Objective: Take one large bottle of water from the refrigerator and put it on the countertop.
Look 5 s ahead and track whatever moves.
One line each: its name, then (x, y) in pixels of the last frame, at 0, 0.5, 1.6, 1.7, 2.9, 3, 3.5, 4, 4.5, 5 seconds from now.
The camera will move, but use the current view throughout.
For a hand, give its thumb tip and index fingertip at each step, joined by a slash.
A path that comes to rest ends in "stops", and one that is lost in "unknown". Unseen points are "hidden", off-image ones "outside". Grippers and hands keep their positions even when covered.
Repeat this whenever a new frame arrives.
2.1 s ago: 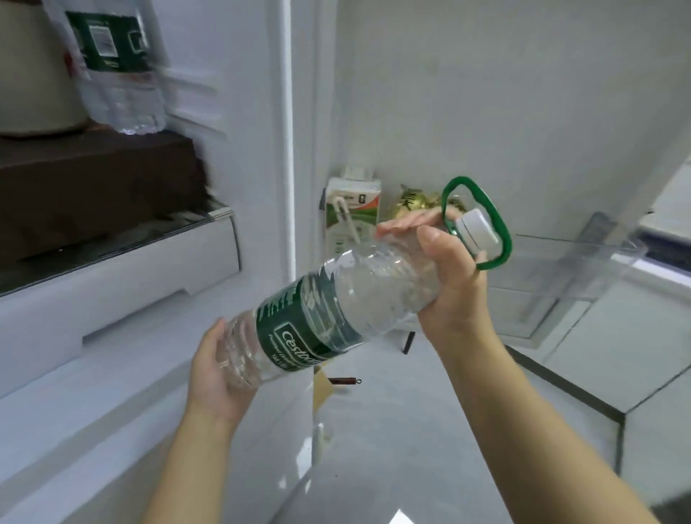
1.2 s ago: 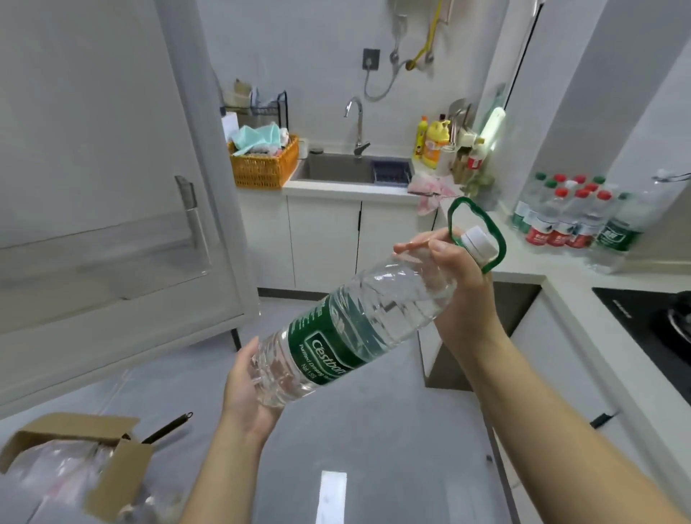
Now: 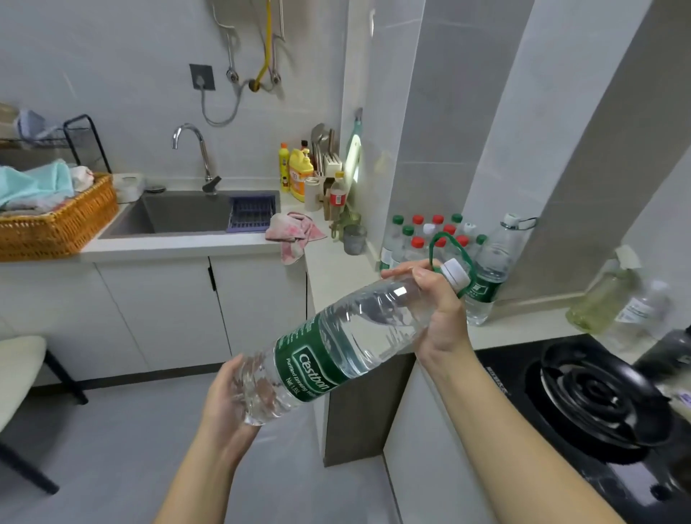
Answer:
large green-label water bottle: (345, 339) (414, 299) (453, 281) (453, 282) (460, 287) (460, 287) (459, 291) (459, 291) (462, 295) (463, 301)
left hand: (251, 355)/(272, 355) (343, 308)/(356, 308) (424, 314)/(421, 306) (432, 317)/(424, 306) (447, 314)/(433, 294) (447, 315)/(432, 296) (446, 318)/(433, 296) (409, 313)/(396, 310) (408, 297)/(394, 291) (415, 290)/(398, 255)
right hand: (407, 273)/(404, 275) (474, 242)/(467, 246) (454, 238)/(459, 232) (453, 241)/(458, 235) (462, 270)/(483, 251) (478, 287)/(495, 273) (473, 307)/(478, 311) (448, 325)/(459, 329) (436, 318)/(452, 320) (436, 319)/(452, 321)

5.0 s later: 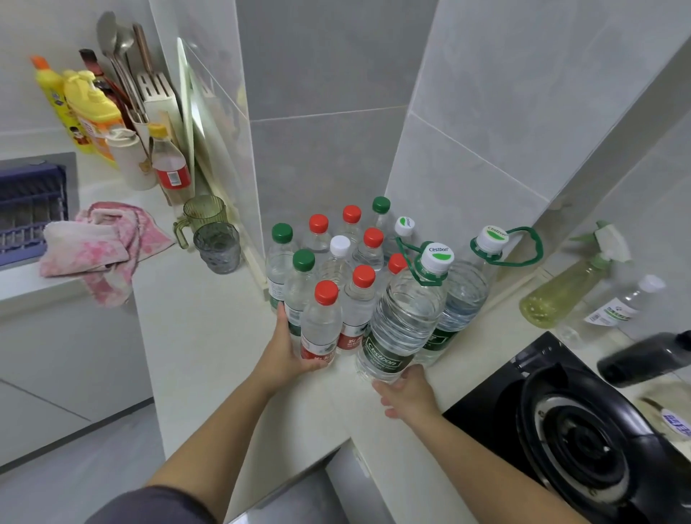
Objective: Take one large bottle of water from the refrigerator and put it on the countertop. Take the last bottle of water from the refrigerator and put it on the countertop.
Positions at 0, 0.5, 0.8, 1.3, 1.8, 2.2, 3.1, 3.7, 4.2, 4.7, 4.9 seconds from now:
large green-label water bottle: (402, 320) (405, 322) (405, 325) (407, 324) (374, 295) (374, 295) (374, 295) hidden hidden hidden hidden
left hand: (335, 361)/(296, 291) (295, 319)/(290, 291) (276, 290)/(283, 289) (277, 288)/(285, 285) (302, 416)/(272, 378) (292, 520)/(247, 471) unknown
right hand: (373, 382)/(395, 375) (370, 382)/(395, 368) (369, 383)/(392, 367) (369, 386)/(390, 372) (372, 429)/(389, 385) (339, 487)/(338, 410) unknown

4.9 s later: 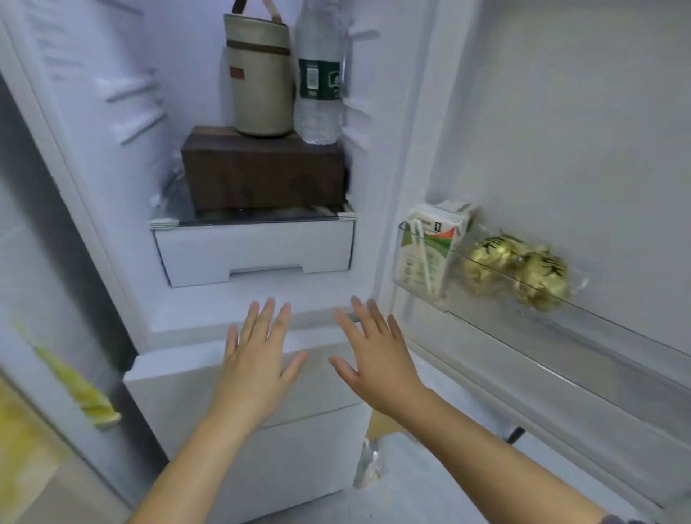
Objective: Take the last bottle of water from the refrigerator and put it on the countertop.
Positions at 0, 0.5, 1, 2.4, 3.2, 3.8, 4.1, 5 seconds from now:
large green-label water bottle: (320, 67) (320, 67) (320, 67) (328, 71) (318, 70) (321, 73) (323, 93) (299, 226)
left hand: (305, 347)/(283, 300) (258, 238)/(242, 201) (256, 152)/(241, 123) (269, 139)/(261, 137) (255, 121)/(256, 101) (314, 138)/(294, 96) (312, 157)/(294, 112) (294, 279)/(281, 244)
right hand: (332, 352)/(337, 303) (278, 240)/(289, 202) (297, 181)/(293, 139) (298, 24)/outside (282, 13)/outside outside outside (273, 159)/(281, 160)

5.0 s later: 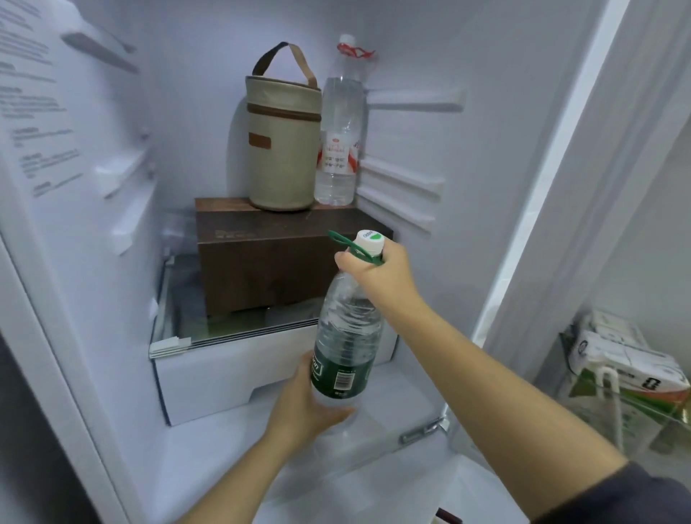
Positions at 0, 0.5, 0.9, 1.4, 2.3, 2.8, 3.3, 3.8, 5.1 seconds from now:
large green-label water bottle: (350, 326) (346, 329) (352, 325) (354, 329) (463, 436) outside outside outside hidden
left hand: (362, 410)/(328, 352) (356, 414)/(326, 356) (356, 410)/(319, 345) (336, 394)/(313, 356) (329, 411)/(350, 401) outside outside outside unknown
right hand: (336, 256)/(353, 261) (330, 269)/(322, 258) (358, 258)/(364, 254) (373, 258)/(370, 263) (565, 380)/(573, 383) unknown

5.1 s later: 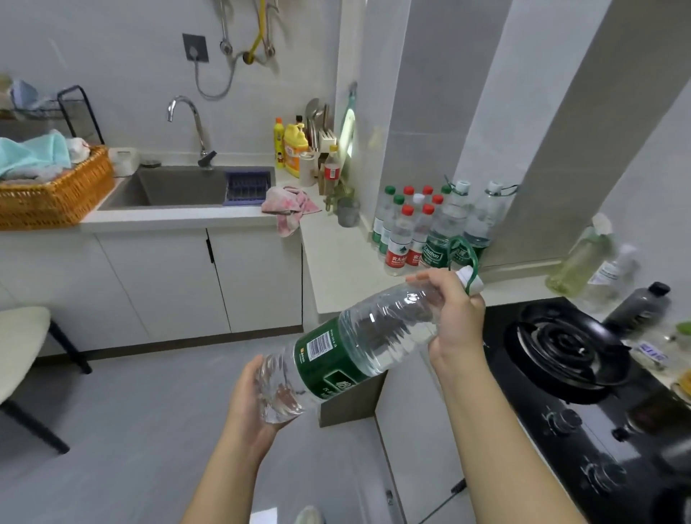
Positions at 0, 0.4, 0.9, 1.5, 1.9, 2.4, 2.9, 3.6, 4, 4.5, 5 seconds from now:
large green-label water bottle: (360, 342) (392, 299) (419, 263) (417, 284) (420, 281) (419, 280) (423, 275) (427, 283) (428, 279) (411, 264) (411, 264)
left hand: (270, 355)/(286, 362) (320, 279)/(336, 284) (372, 263)/(372, 251) (401, 279)/(392, 266) (411, 279)/(396, 262) (412, 281)/(397, 263) (411, 278)/(398, 245) (386, 247)/(374, 226) (383, 244)/(375, 230) (360, 291)/(350, 263) (302, 338)/(278, 307)
right hand: (420, 277)/(423, 279) (422, 210)/(429, 212) (423, 175)/(428, 176) (415, 201)/(418, 203) (418, 198)/(421, 198) (416, 191)/(424, 197) (411, 228)/(438, 207) (399, 279)/(421, 273) (400, 281)/(420, 277) (397, 301)/(409, 273) (330, 323)/(330, 286)

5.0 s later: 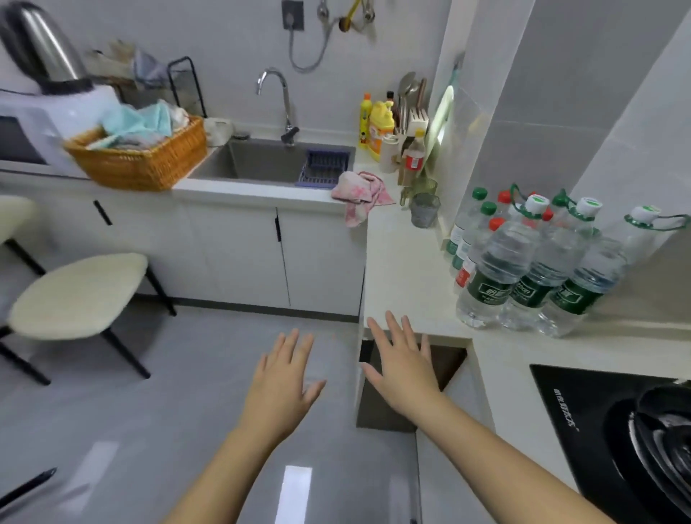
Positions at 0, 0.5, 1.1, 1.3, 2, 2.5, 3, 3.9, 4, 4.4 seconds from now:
left hand: (324, 370)/(306, 326) outside unknown
right hand: (363, 356)/(372, 311) (99, 484)/(92, 415) outside unknown

